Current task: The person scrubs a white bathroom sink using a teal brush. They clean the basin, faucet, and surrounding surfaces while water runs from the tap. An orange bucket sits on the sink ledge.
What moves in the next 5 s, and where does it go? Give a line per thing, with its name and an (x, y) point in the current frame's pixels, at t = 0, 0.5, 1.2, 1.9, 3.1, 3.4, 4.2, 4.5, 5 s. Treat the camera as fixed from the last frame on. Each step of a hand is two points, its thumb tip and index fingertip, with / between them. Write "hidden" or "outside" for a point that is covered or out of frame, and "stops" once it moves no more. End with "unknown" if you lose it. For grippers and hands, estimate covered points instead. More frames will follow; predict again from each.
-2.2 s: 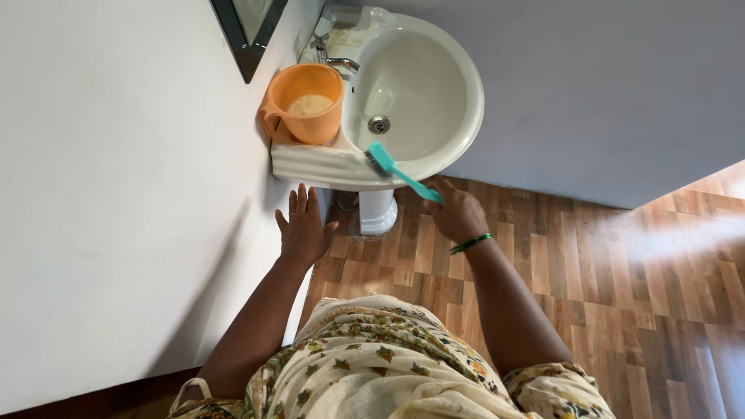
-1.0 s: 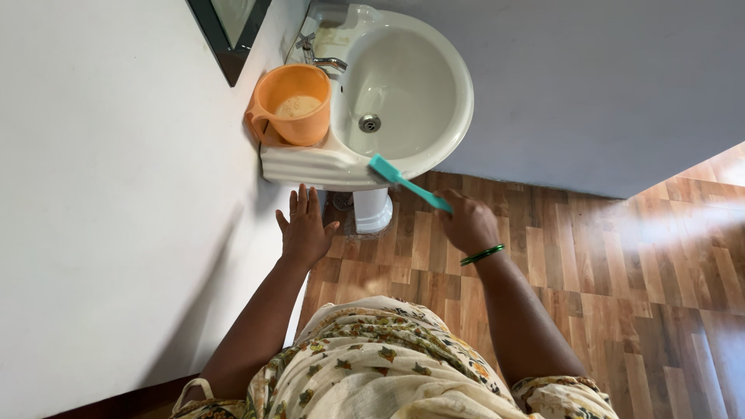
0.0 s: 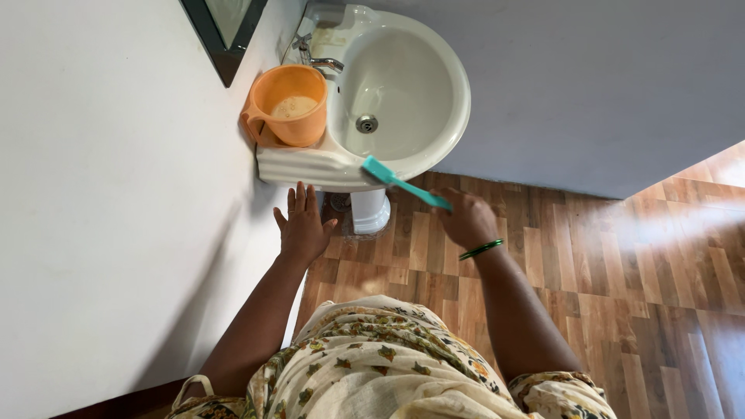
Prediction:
teal scrub brush: (404, 185) (390, 174) (429, 151) (374, 150) (467, 140) (487, 129) (488, 118) (485, 138) (491, 118)
left hand: (334, 223)/(308, 187) (343, 218)/(318, 181) (370, 199)/(338, 170) (368, 203)/(331, 180) (403, 186)/(370, 153) (413, 182)/(382, 146) stops
right hand: (438, 207)/(437, 195) (421, 196)/(420, 182) (464, 157)/(457, 147) (407, 156)/(398, 147) (503, 146)/(497, 136) (518, 138)/(513, 128) (517, 135)/(513, 124) (517, 153)/(511, 140) (519, 141)/(514, 128)

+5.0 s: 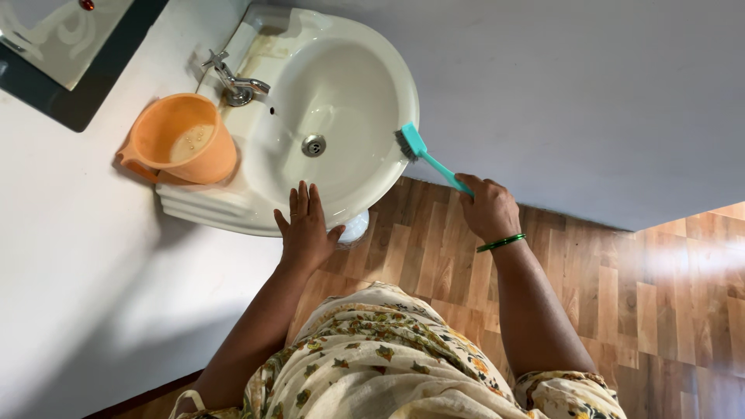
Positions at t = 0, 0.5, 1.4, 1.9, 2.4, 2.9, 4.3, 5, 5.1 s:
teal scrub brush: (433, 162) (389, 217) (358, 235) (352, 236) (372, 223) (366, 223) (439, 174) (429, 165) (436, 152)
left hand: (341, 229)/(310, 187) (328, 238)/(301, 191) (305, 258)/(276, 208) (301, 262)/(274, 212) (302, 259)/(276, 210) (305, 254)/(281, 206) (350, 230)/(316, 187) (371, 224)/(330, 189) (372, 226)/(330, 192)
right hand: (462, 193)/(459, 175) (423, 248)/(421, 228) (389, 267)/(389, 254) (384, 266)/(383, 252) (398, 260)/(399, 244) (395, 258)/(396, 243) (464, 205)/(463, 188) (462, 185)/(456, 171) (470, 173)/(463, 158)

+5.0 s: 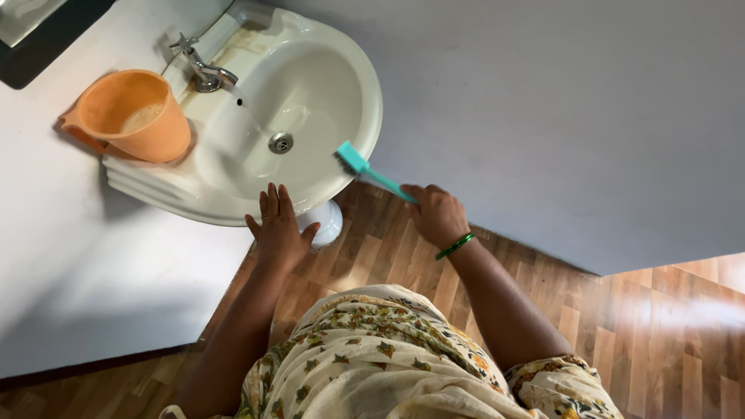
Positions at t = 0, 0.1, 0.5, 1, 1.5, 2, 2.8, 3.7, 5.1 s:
teal scrub brush: (377, 177) (386, 165) (372, 182) (378, 176) (399, 150) (365, 196) (369, 170) (385, 100) (403, 83)
left hand: (316, 227)/(279, 187) (316, 229)/(279, 189) (317, 231)/(279, 193) (319, 229)/(283, 191) (312, 224)/(277, 185) (298, 220)/(269, 176) (294, 220)/(265, 176) (360, 167)/(328, 129) (381, 164)/(344, 136)
right hand: (407, 201)/(404, 186) (416, 190)/(412, 175) (405, 207)/(402, 195) (408, 203)/(406, 189) (422, 178)/(422, 163) (394, 220)/(391, 202) (392, 202)/(393, 187) (412, 127)/(407, 111) (431, 104)/(424, 90)

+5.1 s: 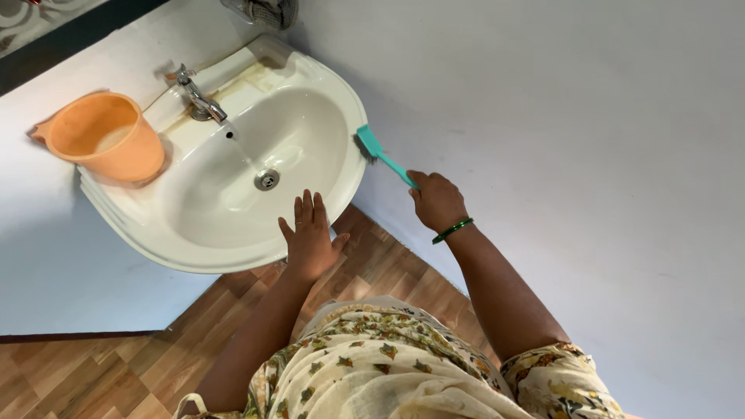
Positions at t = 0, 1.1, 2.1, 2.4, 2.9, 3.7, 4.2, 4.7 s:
teal scrub brush: (388, 161) (383, 143) (379, 117) (376, 123) (375, 110) (376, 114) (359, 84) (368, 95)
left hand: (345, 235)/(315, 196) (338, 217)/(311, 176) (341, 195)/(306, 160) (346, 187)/(308, 157) (346, 184)/(306, 156) (347, 178)/(306, 153) stops
right hand: (411, 190)/(410, 172) (406, 174)/(405, 158) (406, 142)/(403, 128) (408, 139)/(401, 129) (406, 124)/(399, 116) (408, 124)/(401, 117) (388, 102)/(382, 93) (396, 105)/(393, 101)

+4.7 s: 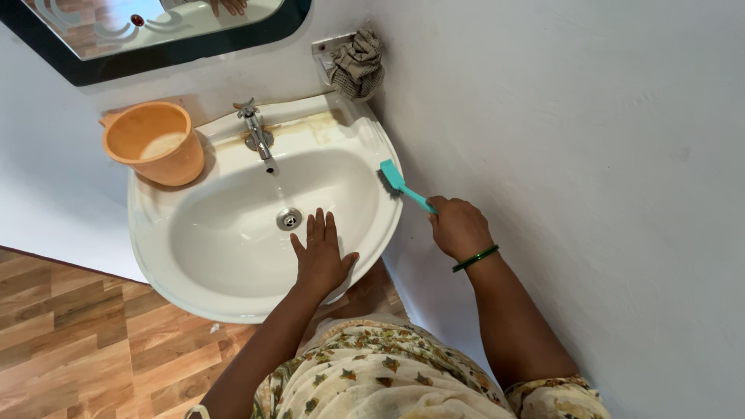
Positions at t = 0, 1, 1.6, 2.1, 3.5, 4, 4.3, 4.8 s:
teal scrub brush: (409, 192) (383, 165) (349, 214) (293, 260) (286, 247) (279, 244) (297, 233) (289, 229)
left hand: (355, 255)/(327, 215) (338, 262)/(304, 225) (321, 269)/(283, 236) (289, 277)/(250, 246) (233, 281)/(208, 239) (233, 277)/(208, 234) (239, 273)/(212, 232) (270, 271)/(237, 236)
right hand: (431, 215)/(432, 207) (403, 189)/(404, 180) (364, 220)/(369, 220) (316, 265)/(318, 256) (298, 267)/(306, 261) (294, 265)/(300, 257) (311, 253)/(317, 247) (317, 249)/(316, 239)

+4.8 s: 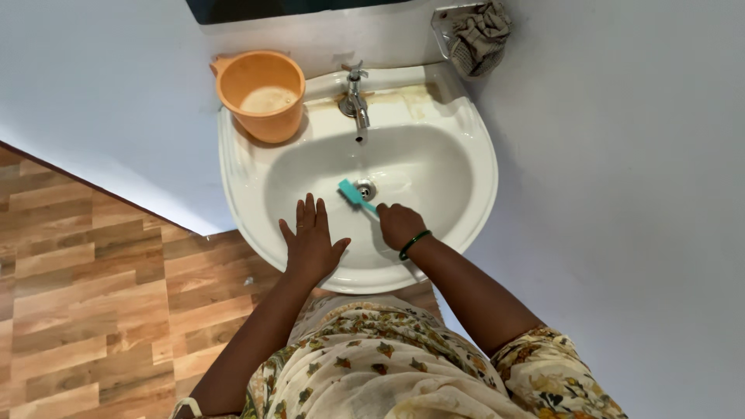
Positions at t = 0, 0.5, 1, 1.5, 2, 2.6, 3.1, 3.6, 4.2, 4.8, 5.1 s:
teal scrub brush: (361, 201) (401, 181) (359, 187) (421, 185) (385, 231) (378, 222) (363, 205) (333, 207) (336, 205) (389, 187) (400, 188)
left hand: (346, 242)/(317, 202) (363, 243)/(327, 207) (363, 244)/(326, 212) (378, 237)/(344, 201) (376, 237)/(343, 201) (368, 243)/(336, 207) (342, 243)/(309, 206) (320, 248)/(288, 209) (309, 249)/(280, 208) (310, 246)/(285, 203) (312, 246)/(288, 203)
right hand: (388, 225)/(386, 215) (426, 197)/(423, 191) (399, 198)/(384, 188) (448, 195)/(446, 193) (420, 238)/(411, 230) (407, 234)/(403, 224) (391, 224)/(386, 211) (359, 234)/(356, 217) (354, 231)/(356, 217) (412, 209)/(412, 200) (418, 215)/(421, 205)

